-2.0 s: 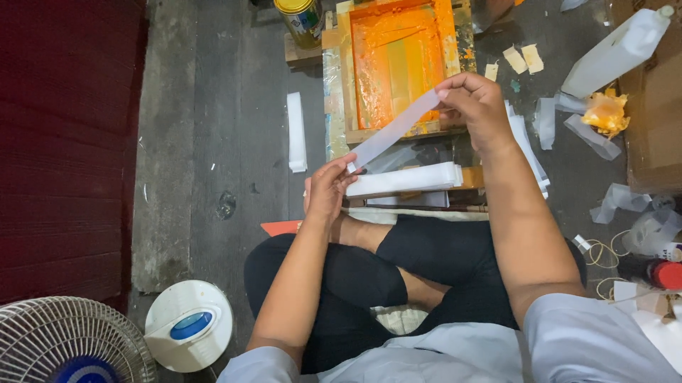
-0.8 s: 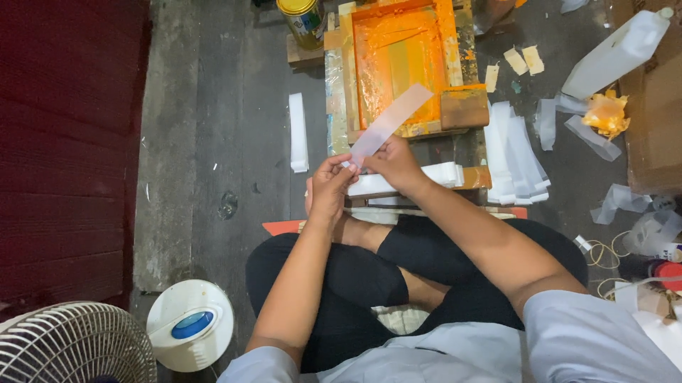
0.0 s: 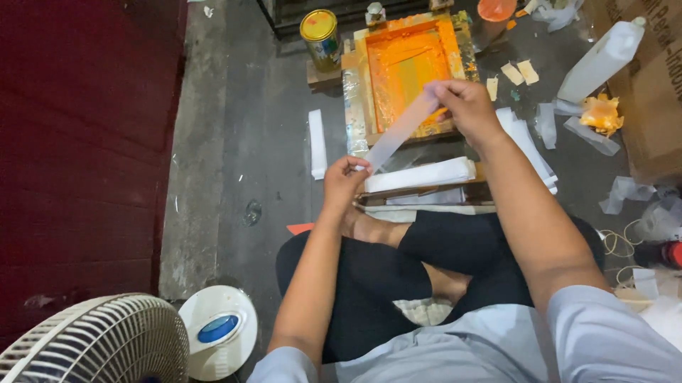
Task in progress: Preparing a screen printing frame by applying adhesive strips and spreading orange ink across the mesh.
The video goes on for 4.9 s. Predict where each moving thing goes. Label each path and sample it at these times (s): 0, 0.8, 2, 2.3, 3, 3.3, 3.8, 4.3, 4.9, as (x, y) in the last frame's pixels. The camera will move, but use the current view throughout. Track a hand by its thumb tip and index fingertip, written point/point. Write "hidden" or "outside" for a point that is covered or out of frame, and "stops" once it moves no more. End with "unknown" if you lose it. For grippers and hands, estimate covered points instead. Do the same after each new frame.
translucent white strip: (403, 128) (313, 131) (313, 137) (314, 136) (308, 137) (318, 138) stops
left hand: (372, 171)/(366, 163) (309, 171)/(312, 165) (313, 168)/(311, 162) (315, 166)/(309, 160) (321, 155)/(296, 146) (333, 160)/(309, 138) (381, 181)/(375, 163) (386, 188)/(380, 168) (386, 186)/(379, 168)
right hand: (436, 87)/(430, 87) (315, 93)/(311, 93) (320, 115)/(311, 104) (319, 120)/(310, 102) (306, 136)/(300, 103) (360, 151)/(359, 110) (466, 127)/(470, 101) (454, 172)/(445, 152) (458, 166)/(449, 155)

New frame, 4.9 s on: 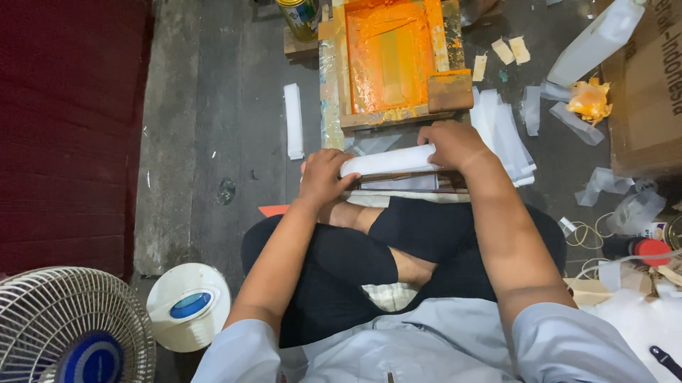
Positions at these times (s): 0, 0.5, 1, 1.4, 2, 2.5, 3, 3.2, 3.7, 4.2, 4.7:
translucent white strip: hidden (389, 151) (371, 109) (357, 126) (371, 120) (384, 124) (395, 131) (395, 132) (382, 124) (383, 129) (375, 131)
left hand: (359, 176)/(353, 157) (355, 168)/(346, 164) (352, 160)/(350, 133) (359, 162)/(347, 132) (363, 173)/(359, 140) (360, 178)/(365, 150) (364, 183)/(375, 168) (357, 174)/(364, 168) (335, 156)/(336, 152) (339, 160)/(334, 153) (328, 158)/(326, 154)
right hand: (433, 159)/(425, 146) (430, 147)/(429, 148) (384, 132)/(384, 121) (368, 155)/(368, 147) (383, 134)/(380, 128) (398, 117)/(400, 111) (416, 107)/(419, 102) (428, 103)/(430, 100) (424, 108)/(429, 104) (428, 112)/(427, 102) (430, 109)/(427, 102)

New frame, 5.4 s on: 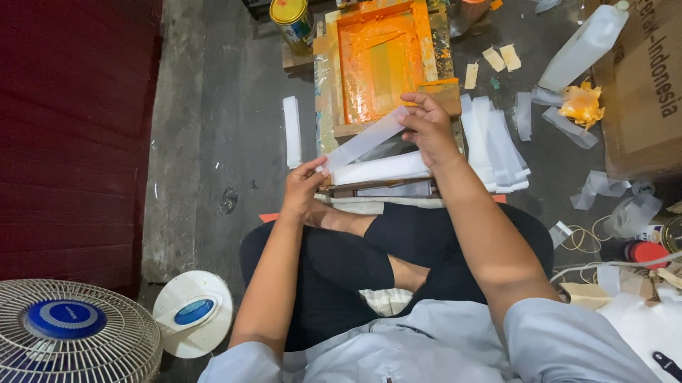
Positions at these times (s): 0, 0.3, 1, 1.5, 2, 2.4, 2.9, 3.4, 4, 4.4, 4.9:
translucent white strip: (365, 139) (358, 142) (367, 134) (381, 137) (359, 115) (360, 121) (371, 128) (376, 134) (366, 135) (365, 135) (360, 138)
left hand: (329, 173)/(323, 158) (329, 175)/(323, 159) (329, 181)/(326, 162) (338, 193)/(344, 161) (340, 190)/(345, 162) (347, 182)/(346, 162) (348, 182)/(346, 167) (344, 181)/(342, 166) (335, 170)/(326, 156) (330, 170)/(325, 166) (324, 170)/(322, 166)
right hand: (400, 117)/(405, 96) (377, 131)/(376, 111) (355, 151)/(356, 137) (351, 165)/(345, 138) (365, 154)/(361, 138) (359, 160)/(356, 146) (370, 144)/(369, 134) (400, 108)/(401, 103) stops

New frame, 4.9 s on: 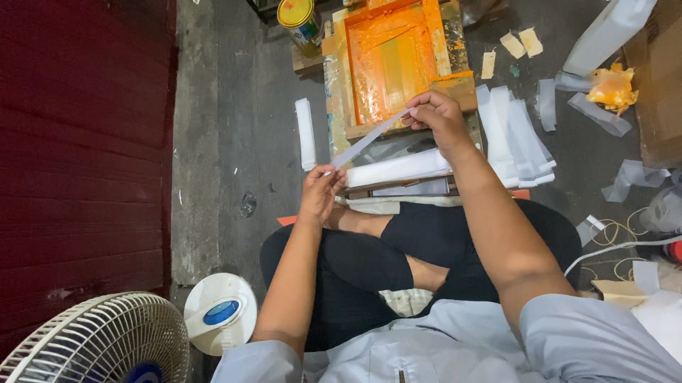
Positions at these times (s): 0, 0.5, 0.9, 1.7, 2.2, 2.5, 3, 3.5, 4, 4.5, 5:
translucent white strip: (368, 139) (372, 140) (371, 139) (356, 140) (351, 149) (349, 157) (351, 164) (361, 110) (373, 100) (382, 99) (367, 119)
wooden screen printing frame with orange ink: (393, 64) (393, 64) (393, 64) (393, 64) (393, 64) (393, 60) (383, 32) (373, 16) (369, 22) (373, 22) (372, 33)
wooden squeegee: (455, 90) (455, 90) (455, 90) (455, 90) (455, 90) (451, 80) (452, 24) outside outside outside (444, 18)
left hand: (334, 172)/(331, 169) (335, 172)/(335, 163) (337, 172)/(332, 160) (333, 182)/(323, 175) (332, 184)/(321, 178) (335, 184)/(322, 178) (347, 179)/(350, 164) (370, 141)/(369, 122) (386, 132)/(389, 120) (391, 134)/(394, 124) (320, 151)/(318, 144)
right hand: (412, 108)/(409, 105) (410, 113)/(411, 105) (410, 119)/(408, 92) (409, 133)/(409, 75) (424, 125)/(423, 78) (423, 121)/(422, 94) (422, 63)/(414, 48) (410, 29)/(398, 12) (407, 36)/(399, 19) (410, 39)/(400, 20) (411, 62)/(403, 43)

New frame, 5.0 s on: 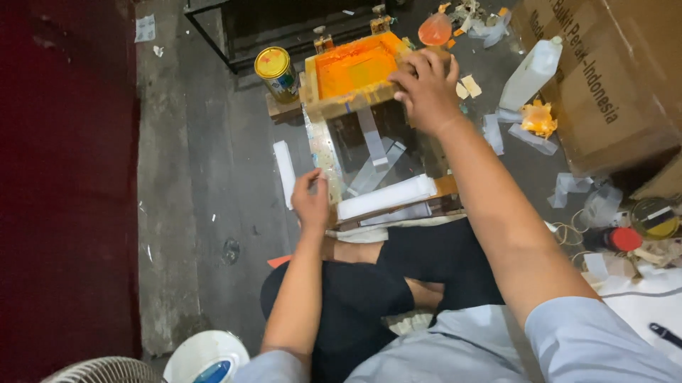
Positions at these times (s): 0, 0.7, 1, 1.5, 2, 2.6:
wooden screen printing frame with orange ink: (359, 72) (360, 95) stops
wooden squeegee: (428, 59) (421, 107) (421, 117) (419, 107) (363, 93) (369, 119)
left hand: (322, 179)/(319, 172) (323, 163)/(320, 158) (331, 161)/(329, 159) (328, 162)/(327, 162) stops
right hand: (401, 95)/(394, 79) (399, 141)/(403, 127) (402, 146)/(401, 128) (416, 115)/(410, 110) (362, 101)/(355, 101) (367, 124)/(358, 119)

